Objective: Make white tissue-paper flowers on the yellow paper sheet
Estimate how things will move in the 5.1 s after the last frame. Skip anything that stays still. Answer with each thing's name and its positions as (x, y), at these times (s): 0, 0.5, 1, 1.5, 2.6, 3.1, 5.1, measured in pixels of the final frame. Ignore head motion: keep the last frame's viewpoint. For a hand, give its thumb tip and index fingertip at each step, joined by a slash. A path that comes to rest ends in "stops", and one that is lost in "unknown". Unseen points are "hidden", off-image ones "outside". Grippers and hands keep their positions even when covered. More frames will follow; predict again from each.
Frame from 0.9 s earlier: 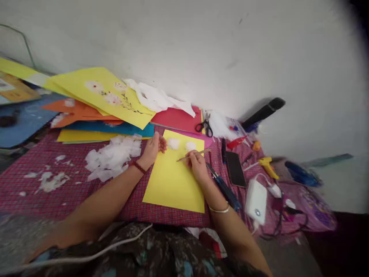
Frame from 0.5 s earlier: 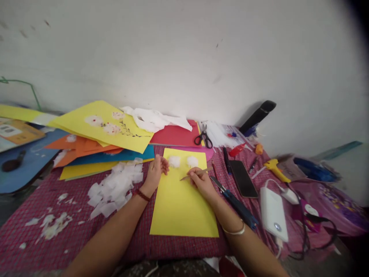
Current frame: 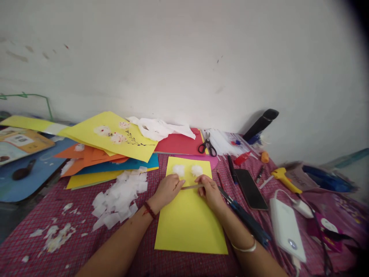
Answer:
wooden pencil: (193, 186) (190, 186) (192, 190) (192, 195) (218, 219) (219, 223) (101, 252)
left hand: (183, 178)/(177, 188) (182, 178)/(179, 186) (182, 188)/(178, 189) (165, 267)/(167, 260) (135, 233)/(127, 246) (189, 235)/(180, 249) (120, 237)/(115, 266)
right hand: (202, 175)/(196, 181) (194, 185)/(194, 186) (193, 193)/(192, 191) (196, 185)/(193, 188) (217, 236)/(212, 229) (218, 232)/(213, 227) (284, 180)/(283, 182)

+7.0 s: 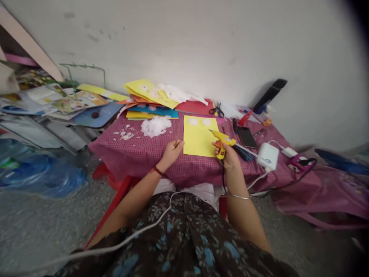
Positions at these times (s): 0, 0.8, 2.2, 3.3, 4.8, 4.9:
wooden pencil: (178, 144) (166, 140) (185, 122) (169, 118) stops
yellow hot glue gun: (223, 140) (222, 143) (225, 142) (204, 126) stops
yellow paper sheet with two white tissue flowers: (201, 135) (201, 135) (202, 132) (187, 123) stops
left hand: (186, 146)/(177, 154) (163, 136)/(170, 141) (196, 131)/(195, 128) (177, 122)/(176, 121) (178, 119)/(178, 121) (178, 119)/(178, 121)
right hand: (221, 147)/(217, 145) (220, 145)/(217, 145) (223, 143)/(219, 143) (200, 129)/(199, 130) (201, 133)/(203, 135) (201, 133)/(203, 135)

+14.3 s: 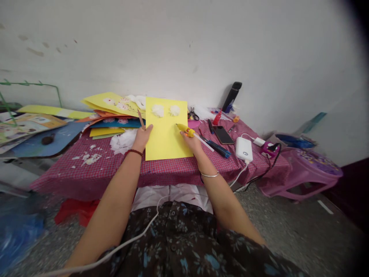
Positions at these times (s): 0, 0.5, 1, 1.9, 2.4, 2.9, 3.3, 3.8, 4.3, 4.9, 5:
yellow hot glue gun: (186, 130) (185, 130) (184, 130) (184, 130) (184, 131) (183, 131) (186, 129) (181, 132) (181, 133) stops

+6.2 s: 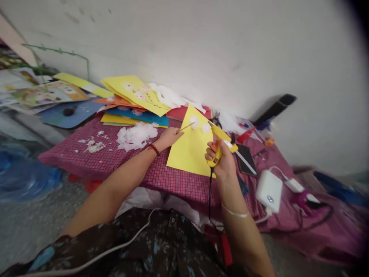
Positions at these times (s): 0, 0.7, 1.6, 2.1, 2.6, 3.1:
wooden pencil: (184, 128) (143, 103) (94, 132) (90, 126) (93, 129) (93, 128)
yellow hot glue gun: (220, 138) (203, 150) (102, 164) (111, 153) (116, 154) (124, 154)
left hand: (182, 133)/(178, 139) (153, 112)/(161, 119) (85, 135)/(88, 136) (89, 128)/(91, 132) (90, 129)/(92, 129) (90, 128)/(92, 129)
right hand: (219, 138)/(215, 144) (199, 155)/(195, 154) (109, 162)/(111, 162) (101, 159)/(105, 164) (111, 155)/(106, 159) (115, 155)/(116, 161)

